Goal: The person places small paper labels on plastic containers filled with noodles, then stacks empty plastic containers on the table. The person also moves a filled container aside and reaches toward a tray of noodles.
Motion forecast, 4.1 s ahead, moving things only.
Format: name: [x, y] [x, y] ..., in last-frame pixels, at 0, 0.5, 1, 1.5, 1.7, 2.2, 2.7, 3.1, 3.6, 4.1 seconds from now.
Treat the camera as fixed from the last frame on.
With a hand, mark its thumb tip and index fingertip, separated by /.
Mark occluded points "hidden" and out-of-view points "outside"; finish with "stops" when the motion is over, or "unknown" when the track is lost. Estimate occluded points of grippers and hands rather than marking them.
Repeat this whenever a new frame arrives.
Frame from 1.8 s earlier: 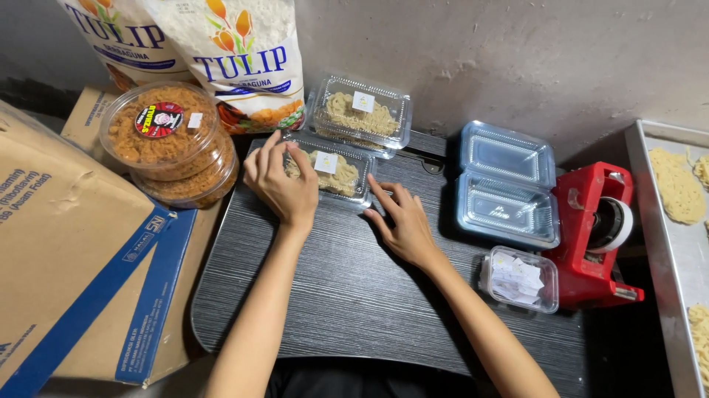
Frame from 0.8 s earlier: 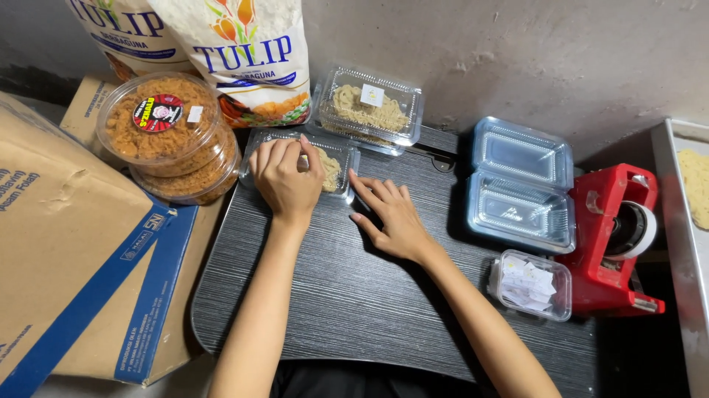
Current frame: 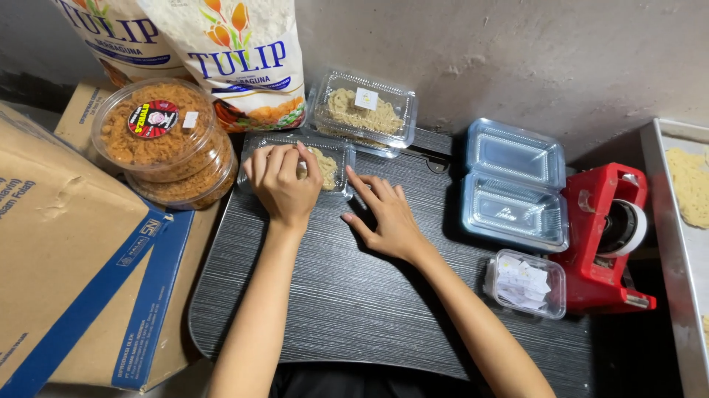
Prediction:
empty clear plastic clamshell: [515, 185] [515, 185] [515, 185] [515, 185] [517, 184] [528, 176] [542, 159] [483, 176] [437, 190] [438, 198]
left hand: [296, 147]/[304, 161] [389, 201]/[386, 204] [475, 241]/[454, 208] [482, 240]/[455, 211] [482, 236]/[456, 209] [483, 239]/[457, 213] [487, 238]/[463, 207] [496, 264]/[484, 208] [463, 276]/[449, 217] [454, 281]/[452, 230]
right hand: [346, 218]/[347, 171] [395, 220]/[387, 213] [501, 239]/[499, 224] [497, 231]/[494, 226] [496, 230]/[494, 226] [529, 220]/[519, 211] [598, 227]/[569, 211] [556, 229]/[540, 204] [464, 264]/[453, 245] [457, 281]/[453, 266]

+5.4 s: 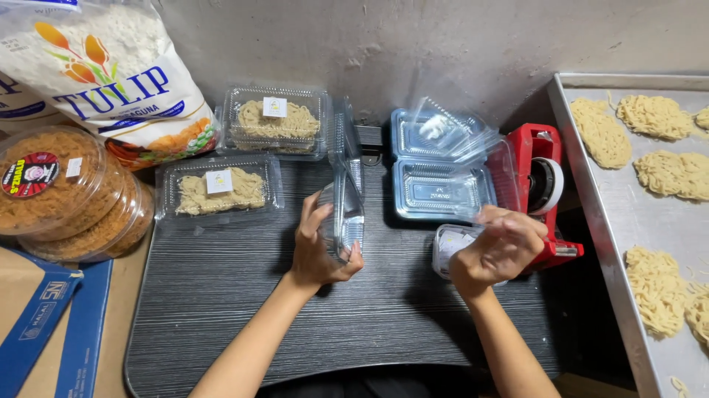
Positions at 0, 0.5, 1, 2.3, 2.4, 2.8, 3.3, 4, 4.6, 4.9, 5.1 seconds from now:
empty clear plastic clamshell: [345, 186] [348, 185] [364, 193] [353, 194] [351, 194] [339, 188] [344, 191] [351, 195] stops
empty clear plastic clamshell: [465, 160] [445, 164] [440, 164] [440, 164] [440, 164] hidden hidden hidden hidden hidden hidden
empty clear plastic clamshell: hidden hidden hidden [382, 194] [395, 190] [420, 180] [436, 168] [438, 164] [438, 164] hidden hidden
empty clear plastic clamshell: hidden hidden hidden hidden hidden hidden hidden [370, 194] [371, 210] [456, 147] [451, 152]
left hand: [356, 245]/[332, 211] [361, 246]/[337, 213] [389, 274]/[374, 226] [372, 260]/[345, 222] [368, 256]/[341, 219] [353, 253]/[325, 211] [353, 258]/[333, 218] [375, 261]/[353, 222] [389, 277]/[356, 222] stops
right hand: [498, 228]/[507, 225] [436, 215]/[425, 203] [366, 277]/[371, 258] [433, 229]/[441, 241] [463, 225]/[474, 234] [504, 206]/[516, 196] [446, 202]/[418, 199] [384, 302]/[375, 249] [388, 260]/[382, 251] [481, 222]/[483, 221] [460, 197]/[450, 194]

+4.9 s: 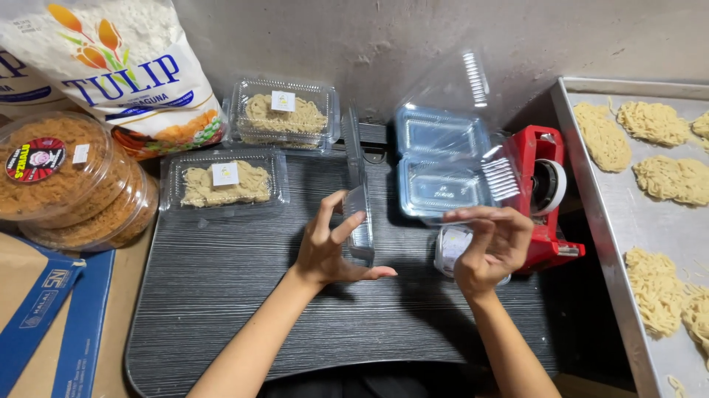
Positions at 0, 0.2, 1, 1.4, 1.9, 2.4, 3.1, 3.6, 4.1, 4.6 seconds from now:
empty clear plastic clamshell: [357, 191] [357, 190] [361, 189] [360, 187] [358, 189] [362, 187] [362, 186] [353, 184] [349, 182] [338, 178]
empty clear plastic clamshell: [465, 144] [461, 149] [446, 163] [446, 163] [446, 163] [446, 163] [446, 163] [446, 163] [446, 163] hidden
empty clear plastic clamshell: hidden hidden hidden hidden hidden hidden hidden [373, 190] [408, 190] [485, 172]
left hand: [394, 269]/[362, 217] [394, 271]/[363, 218] [396, 272]/[366, 216] [388, 266]/[366, 216] [389, 271]/[369, 217] [383, 261]/[368, 216] [380, 251]/[364, 217] [361, 242]/[341, 213] [354, 239]/[331, 208] [342, 241]/[316, 208]
right hand: [489, 218]/[491, 217] [468, 194]/[458, 190] [399, 260]/[399, 229] [367, 270]/[369, 255] [378, 257]/[370, 251] [385, 247]/[383, 242] [380, 241]/[372, 237] [399, 236]/[389, 232] [476, 208]/[460, 209] [567, 183]/[551, 178]

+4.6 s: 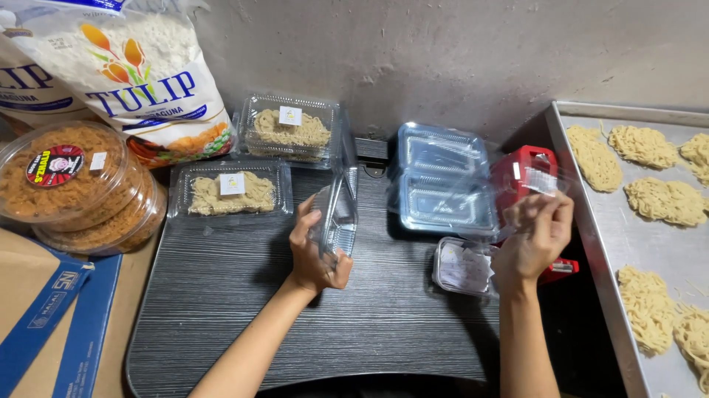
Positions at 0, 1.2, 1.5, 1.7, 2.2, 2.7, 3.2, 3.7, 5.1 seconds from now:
empty clear plastic clamshell: [341, 190] [367, 199] [367, 200] [366, 200] [369, 202] stops
empty clear plastic clamshell: [482, 188] [444, 177] stops
left hand: [344, 251]/[320, 218] [391, 284]/[368, 231] [391, 279]/[369, 232] [390, 278]/[369, 233] [392, 282]/[382, 241] [394, 283]/[387, 243] [394, 286]/[388, 247] [396, 287]/[388, 246] [397, 290]/[387, 249]
right hand: [561, 200]/[545, 195] [364, 284]/[369, 266] [368, 279]/[369, 272] [370, 277]/[369, 271] [387, 279]/[384, 257] [394, 270]/[386, 264] [387, 281]/[387, 266] [392, 277]/[385, 266] [396, 275]/[388, 273]

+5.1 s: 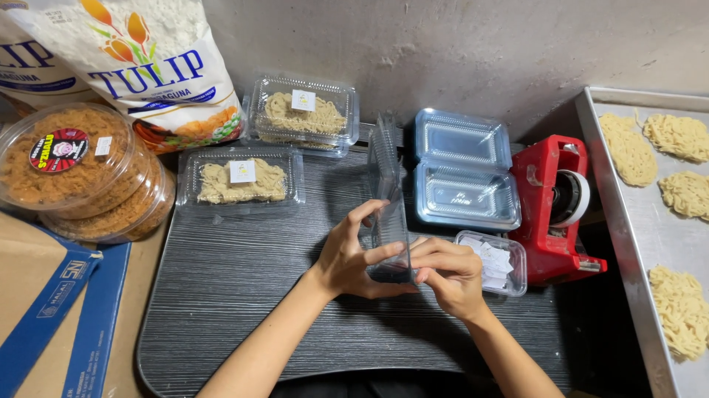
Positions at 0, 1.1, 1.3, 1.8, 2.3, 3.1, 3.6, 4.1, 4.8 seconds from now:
empty clear plastic clamshell: [389, 197] [403, 203] [405, 202] [396, 203] [395, 203] [396, 203] [391, 203] stops
left hand: [413, 287]/[405, 245] [415, 290]/[409, 243] [419, 290]/[412, 258] [412, 286]/[413, 277] [410, 283]/[412, 277] [410, 283]/[413, 277] [412, 283]/[409, 275] [409, 285]/[408, 277] [402, 284]/[387, 275]
right hand: [414, 273]/[405, 270] [421, 268]/[411, 267] [422, 272]/[412, 267] [422, 277]/[410, 274] [421, 277]/[409, 274] [421, 276]/[409, 271] [424, 268]/[413, 270] [417, 282]/[410, 272] [401, 283]/[400, 265]

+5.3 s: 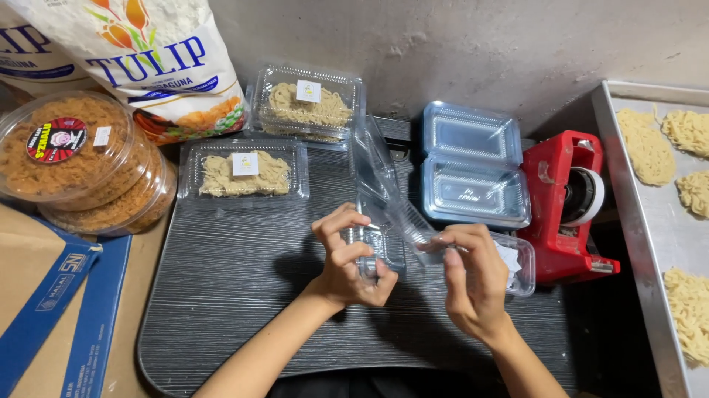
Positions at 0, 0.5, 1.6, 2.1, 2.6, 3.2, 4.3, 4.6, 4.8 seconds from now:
empty clear plastic clamshell: [377, 208] [389, 212] [393, 216] [389, 213] [388, 211] [383, 208] [371, 200] [377, 203] [379, 204]
empty clear plastic clamshell: [397, 197] [406, 214] [413, 220] [408, 216] [406, 215] [403, 212] [510, 178] [477, 164] [477, 166]
left hand: [374, 264]/[363, 252] [416, 281]/[383, 268] [406, 284]/[394, 265] [399, 275]/[381, 262] [392, 271]/[375, 264] [387, 259]/[370, 258] [330, 223]/[320, 235] [336, 232]/[328, 243] [341, 237]/[331, 249]
right hand: [454, 251]/[440, 240] [416, 252]/[402, 258] [414, 286]/[410, 250] [402, 278]/[399, 237] [405, 272]/[395, 251] [399, 258]/[401, 236] [609, 230]/[631, 211] [456, 214]/[446, 204] [452, 221]/[441, 203]

